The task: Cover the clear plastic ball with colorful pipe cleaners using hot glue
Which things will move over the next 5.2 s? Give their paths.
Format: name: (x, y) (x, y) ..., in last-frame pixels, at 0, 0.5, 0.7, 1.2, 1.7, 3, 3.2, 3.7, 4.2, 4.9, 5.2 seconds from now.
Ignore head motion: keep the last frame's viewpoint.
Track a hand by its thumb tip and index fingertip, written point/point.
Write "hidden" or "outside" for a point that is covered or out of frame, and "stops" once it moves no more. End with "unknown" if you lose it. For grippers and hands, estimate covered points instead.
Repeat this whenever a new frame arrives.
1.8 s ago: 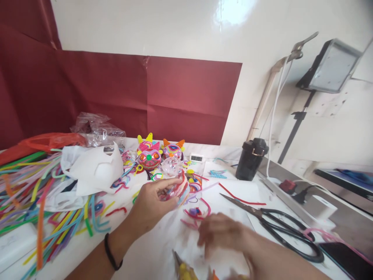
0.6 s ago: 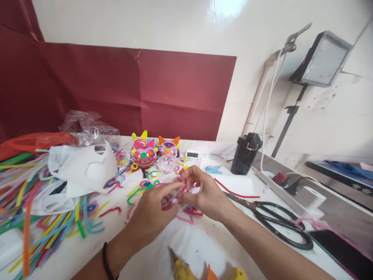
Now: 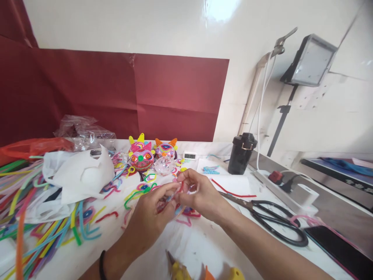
clear plastic ball half striped with pipe cleaners: (171, 201) (172, 202) (173, 203) (175, 204) (181, 209) (185, 211) (185, 211) (184, 213) (183, 210) (178, 209) (177, 208)
left hand: (173, 201)/(179, 186) (171, 199)/(176, 183) (170, 200)/(177, 182) (170, 203)/(177, 185) (173, 203)/(181, 187) (173, 200)/(173, 204) (173, 202)/(174, 206) (178, 197)/(177, 206) (176, 200)/(174, 205) (176, 198)/(177, 207) (176, 198)/(176, 204)
right hand: (178, 198)/(178, 184) (177, 197)/(177, 186) (179, 192)/(175, 189) (182, 186)/(180, 187) (189, 193)/(183, 200) (190, 198)/(190, 199) (189, 197)/(189, 198) (187, 199)/(188, 202) (186, 197)/(187, 198) (185, 194)/(182, 199) (189, 195)/(192, 200)

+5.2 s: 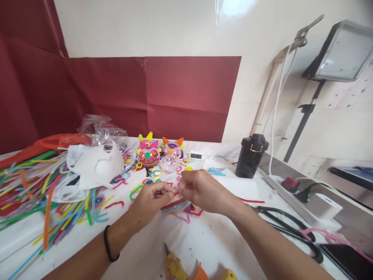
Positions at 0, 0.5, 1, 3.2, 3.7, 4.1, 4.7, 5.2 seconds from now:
clear plastic ball half striped with pipe cleaners: (174, 202) (173, 201) (171, 200) (163, 183) (164, 182) (165, 182) stops
yellow hot glue gun: (175, 271) (175, 271) (175, 271) hidden (188, 211) stops
left hand: (175, 192)/(175, 198) (173, 191)/(173, 197) (171, 189)/(169, 195) (160, 177)/(158, 179) (163, 178)/(162, 182) (163, 180)/(165, 184) stops
right hand: (187, 191)/(189, 195) (189, 192)/(184, 192) (185, 185)/(181, 194) unknown

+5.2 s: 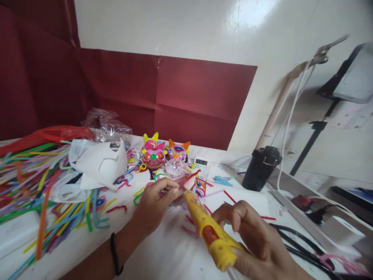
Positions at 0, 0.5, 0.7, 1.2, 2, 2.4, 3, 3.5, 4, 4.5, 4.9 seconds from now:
yellow hot glue gun: (209, 231) (210, 230) (209, 232) (212, 228) (212, 230) (210, 232) (213, 228) (214, 226) (212, 229) (217, 222) (213, 230)
right hand: (230, 247)/(236, 235) (231, 246)/(240, 235) (231, 249)/(239, 236) (232, 243)/(241, 230) (233, 247)/(241, 233) (232, 250)/(241, 233) (236, 245)/(247, 231) (236, 243)/(244, 230) (236, 249)/(245, 232) (235, 237)/(248, 223) (236, 249)/(243, 230)

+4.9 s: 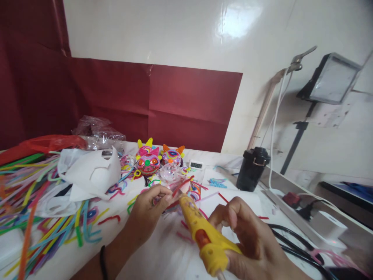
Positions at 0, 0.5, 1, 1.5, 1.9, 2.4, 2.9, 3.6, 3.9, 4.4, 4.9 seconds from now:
clear plastic ball half striped with pipe cleaners: (175, 194) (173, 194) (172, 194) (179, 200) (179, 201) (181, 201) (184, 208) (185, 219) (186, 223) stops
yellow hot glue gun: (203, 234) (191, 257) (178, 279) stops
left hand: (170, 194)/(173, 199) (167, 190)/(167, 194) (167, 190)/(167, 195) (173, 198)/(175, 204) (174, 200)/(175, 206) (175, 202)/(177, 209) (178, 205)/(178, 212) (177, 206)/(177, 217) (183, 210)/(182, 214) (181, 209)/(177, 219) (182, 206)/(176, 217)
right hand: (223, 252)/(232, 233) outside/(216, 271) (187, 273)/(187, 272) (189, 189)/(186, 194) (190, 191)/(190, 198) (191, 196)/(190, 192) (192, 200)/(187, 203) (192, 209)/(193, 216) (189, 212)/(192, 218) (186, 213)/(184, 215) (190, 208)/(189, 212)

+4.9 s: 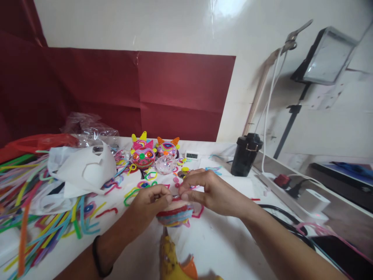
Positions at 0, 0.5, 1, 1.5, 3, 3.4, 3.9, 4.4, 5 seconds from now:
clear plastic ball half striped with pipe cleaners: (175, 212) (177, 198) (178, 191) (179, 195) (181, 202) (181, 207) (178, 212) stops
left hand: (173, 195)/(168, 206) (170, 194)/(169, 203) (168, 191)/(169, 202) (170, 191)/(169, 200) (174, 195)/(171, 207) (170, 191)/(175, 198) (177, 202)/(175, 211) (178, 203)/(175, 211) (177, 197)/(174, 206)
right hand: (181, 196)/(180, 200) (194, 198)/(189, 194) (196, 188)/(193, 189) (188, 196)/(184, 188) (190, 197)/(197, 187) (193, 198)/(197, 183) (180, 204)/(183, 192) (187, 205)/(191, 185) (189, 199)/(186, 187)

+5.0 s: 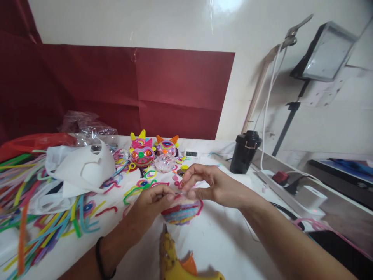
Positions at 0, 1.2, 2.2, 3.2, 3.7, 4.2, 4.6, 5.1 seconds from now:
clear plastic ball half striped with pipe cleaners: (180, 208) (165, 188) (177, 209) (176, 210) (176, 210) (175, 209) (174, 208) (171, 208)
yellow hot glue gun: (171, 262) hidden (220, 210) (217, 218) (219, 218) (218, 218) (216, 226) (205, 248)
left hand: (177, 195)/(173, 204) (159, 179)/(159, 184) (175, 192)/(172, 199) (176, 196)/(172, 201) (177, 196)/(172, 200) (175, 194)/(172, 198) (172, 195)/(169, 200) (169, 194)/(166, 198)

